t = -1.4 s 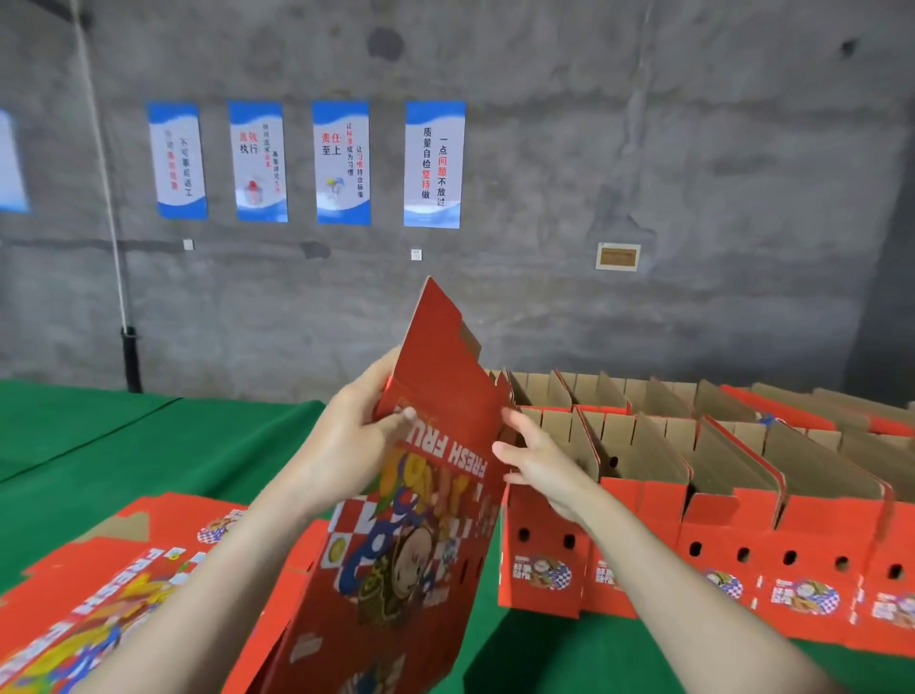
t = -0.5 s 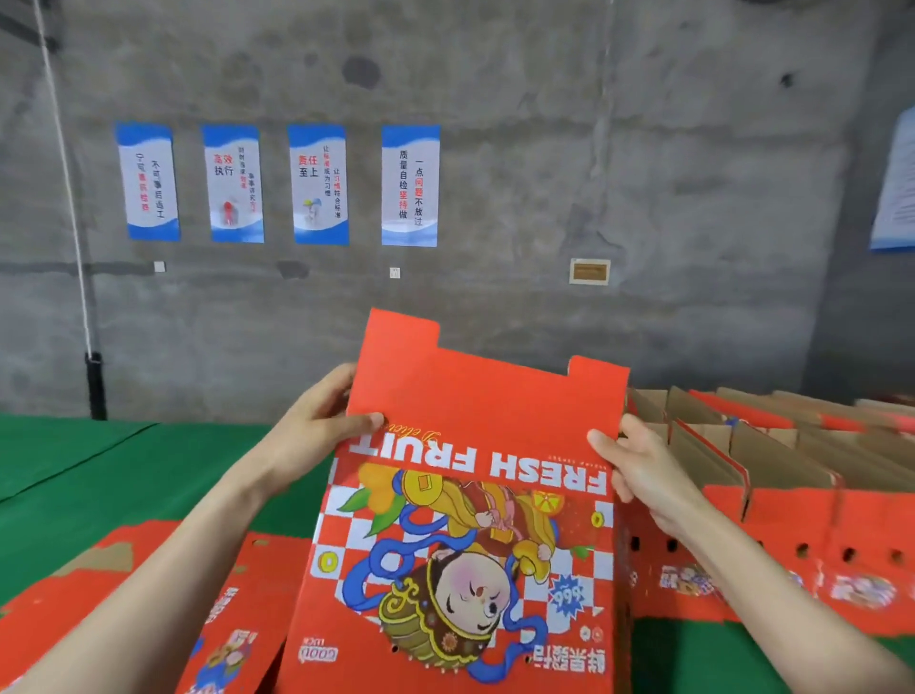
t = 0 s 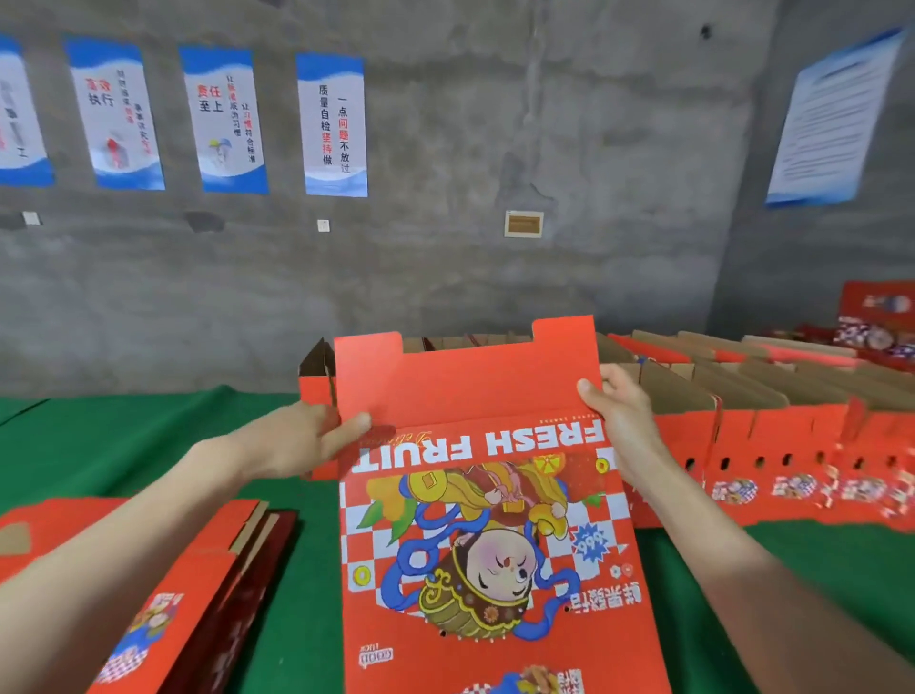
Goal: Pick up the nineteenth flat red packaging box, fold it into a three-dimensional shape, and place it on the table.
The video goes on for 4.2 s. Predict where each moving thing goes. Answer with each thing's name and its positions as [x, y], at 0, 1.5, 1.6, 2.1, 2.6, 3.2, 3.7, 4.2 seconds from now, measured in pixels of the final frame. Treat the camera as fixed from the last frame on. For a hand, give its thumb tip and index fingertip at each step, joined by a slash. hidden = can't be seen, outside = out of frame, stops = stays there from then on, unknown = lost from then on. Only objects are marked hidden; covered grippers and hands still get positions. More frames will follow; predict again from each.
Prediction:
red fresh fruit packaging box: [489, 529] [475, 571] [476, 571] [469, 562] [466, 566] [471, 578] stops
left hand: [372, 421]/[342, 453] [357, 528]/[376, 436] [381, 528]/[402, 448] [397, 497]/[405, 449] [402, 503]/[403, 453] [432, 498]/[402, 482] [433, 505]/[409, 468] [432, 513]/[407, 469]
right hand: [575, 379]/[575, 379] [548, 504]/[569, 443] [549, 504]/[568, 438] [542, 503]/[564, 421] [524, 482]/[518, 450] [512, 490]/[499, 467] [514, 496]/[501, 454] [508, 503]/[497, 454]

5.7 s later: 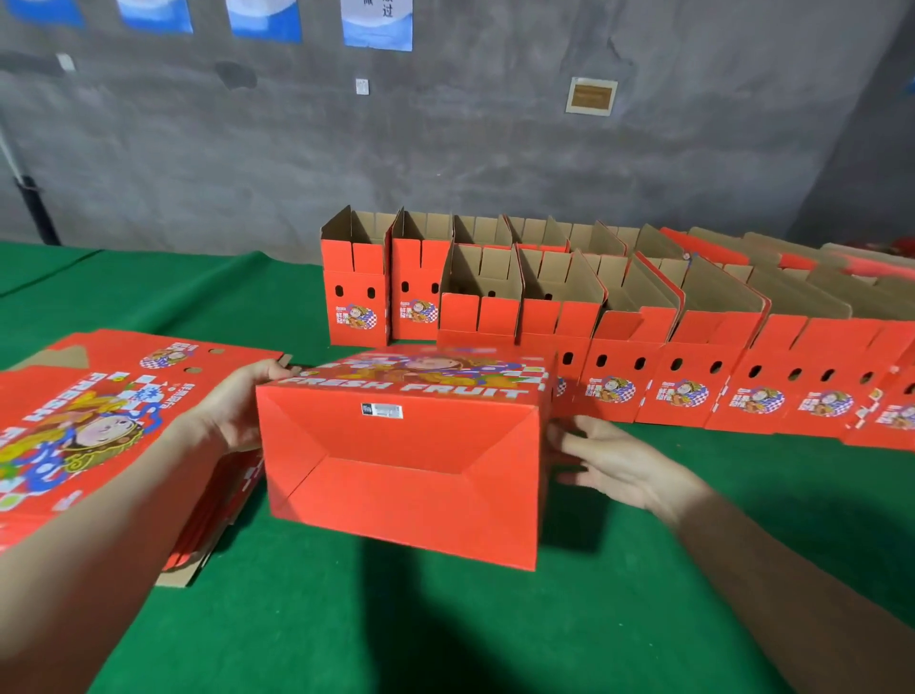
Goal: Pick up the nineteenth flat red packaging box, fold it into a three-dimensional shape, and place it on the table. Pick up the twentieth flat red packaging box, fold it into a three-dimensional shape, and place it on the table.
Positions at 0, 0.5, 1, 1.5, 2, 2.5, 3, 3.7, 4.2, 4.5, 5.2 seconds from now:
red fresh fruit packaging box: [412, 444] [413, 422] [375, 404] [356, 364] [393, 319] [402, 313] [400, 323] stops
red fresh fruit packaging box: [107, 422] [107, 422] [107, 422] [107, 422] [107, 422] [107, 422] [75, 430] [188, 456] [261, 334] [354, 323] [213, 303]
left hand: [289, 381]/[306, 393] [313, 428]/[332, 405] [352, 361]/[332, 343] [315, 366]/[330, 326] [336, 330]/[363, 294] [263, 374]/[272, 353] [143, 457]/[112, 445] [123, 494]/[117, 473] [66, 341]/[87, 323] [344, 316]/[311, 280] [190, 175]/[210, 124]
right hand: [536, 434]/[529, 423] [474, 483]/[501, 362] [392, 517]/[370, 438] [390, 463]/[350, 411] [398, 417]/[378, 361] [405, 387]/[383, 347] [348, 453]/[349, 450] [242, 544]/[212, 480] [359, 387]/[352, 387] [422, 375]/[418, 374] [337, 288]/[336, 254]

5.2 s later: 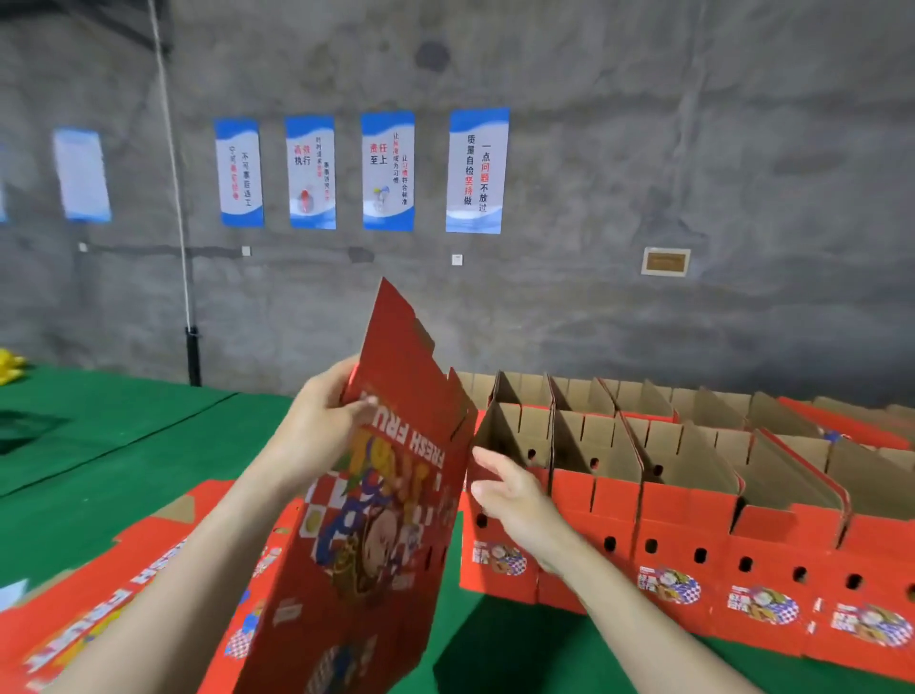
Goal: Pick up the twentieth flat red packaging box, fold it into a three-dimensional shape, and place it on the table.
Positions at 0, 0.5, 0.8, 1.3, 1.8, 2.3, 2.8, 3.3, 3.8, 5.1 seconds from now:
red fresh fruit packaging box: [375, 508] [391, 504] [444, 538] [578, 611] [668, 687] [627, 683] [621, 692] outside [616, 686] outside
left hand: [376, 393]/[403, 357] [373, 376]/[395, 307] [391, 414]/[401, 348] [475, 485]/[495, 458] [561, 528]/[519, 576] [501, 521]/[498, 542] [513, 582]/[498, 555] [524, 605]/[559, 514] [546, 568]/[546, 500] [581, 588]/[554, 550]
right hand: [472, 483]/[470, 444] [483, 447]/[501, 426] [572, 459]/[577, 475] [729, 484]/[721, 505] [817, 527]/[812, 553] [802, 612]/[802, 662] [746, 621]/[780, 607] [728, 621]/[745, 522] [734, 629]/[815, 517] [677, 609]/[659, 543]

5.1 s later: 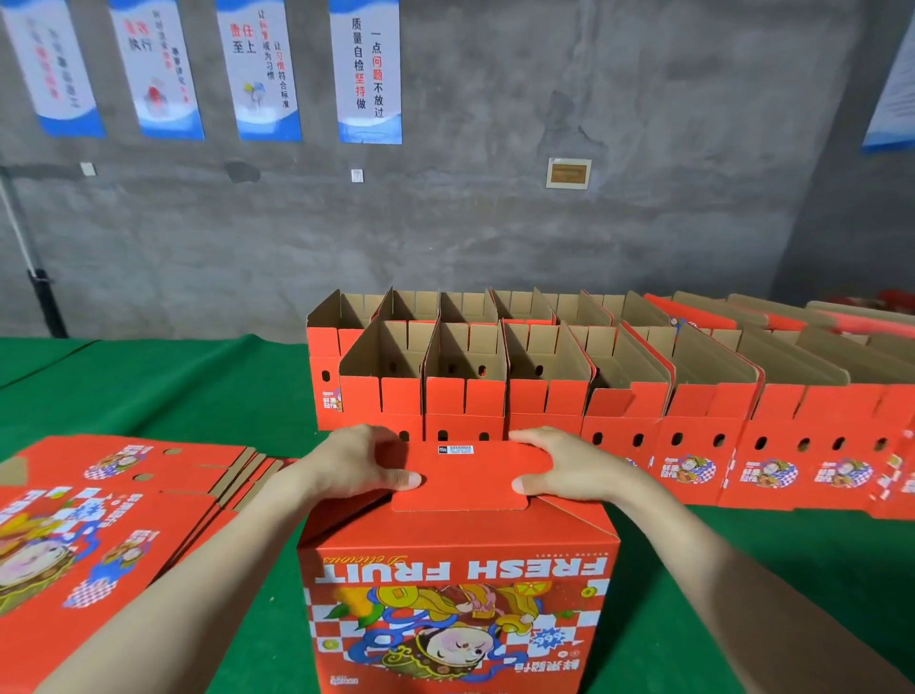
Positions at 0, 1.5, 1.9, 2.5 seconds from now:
red fresh fruit packaging box: [457, 565] hidden hidden [488, 564]

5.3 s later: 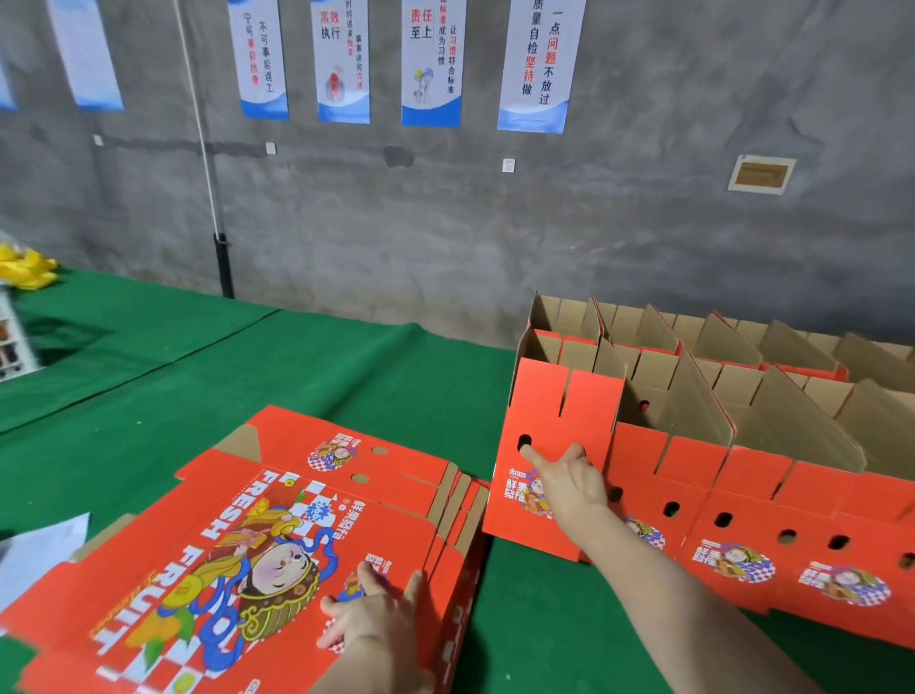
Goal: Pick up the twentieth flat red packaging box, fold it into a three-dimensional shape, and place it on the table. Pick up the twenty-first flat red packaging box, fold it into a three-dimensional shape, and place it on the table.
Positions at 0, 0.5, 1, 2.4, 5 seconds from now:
red fresh fruit packaging box: [257, 565] [257, 565] [257, 565] outside [864, 682]

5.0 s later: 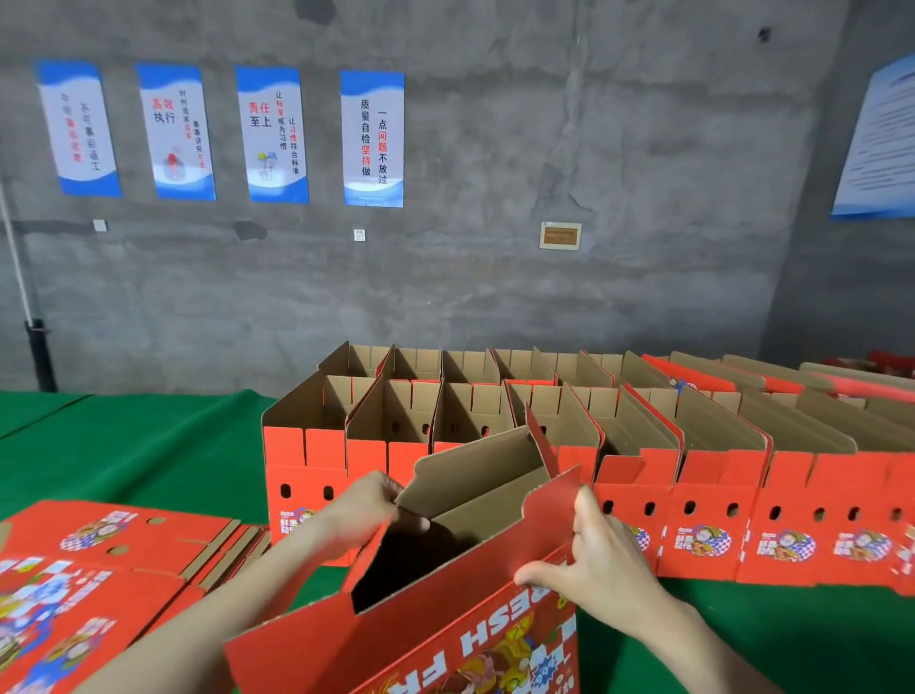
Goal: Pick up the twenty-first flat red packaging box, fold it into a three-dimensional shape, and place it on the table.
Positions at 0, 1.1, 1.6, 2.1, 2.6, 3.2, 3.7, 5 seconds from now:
red fresh fruit packaging box: [450, 587] [487, 596] [497, 610] [503, 615] [499, 634] [498, 631] [494, 630] [490, 652]
left hand: [425, 528]/[425, 532] [394, 522]/[392, 454] [381, 535]/[395, 515] [392, 493]/[386, 508] [399, 535]/[393, 515] [413, 568]/[426, 480] [425, 529]/[440, 493] [462, 546]/[439, 490]
right hand: [510, 575]/[559, 518] [586, 525]/[615, 523] [596, 534]/[624, 541] [589, 509]/[619, 497] [593, 570]/[624, 490] [588, 574]/[590, 577] [590, 573]/[578, 552] [529, 542]/[521, 495]

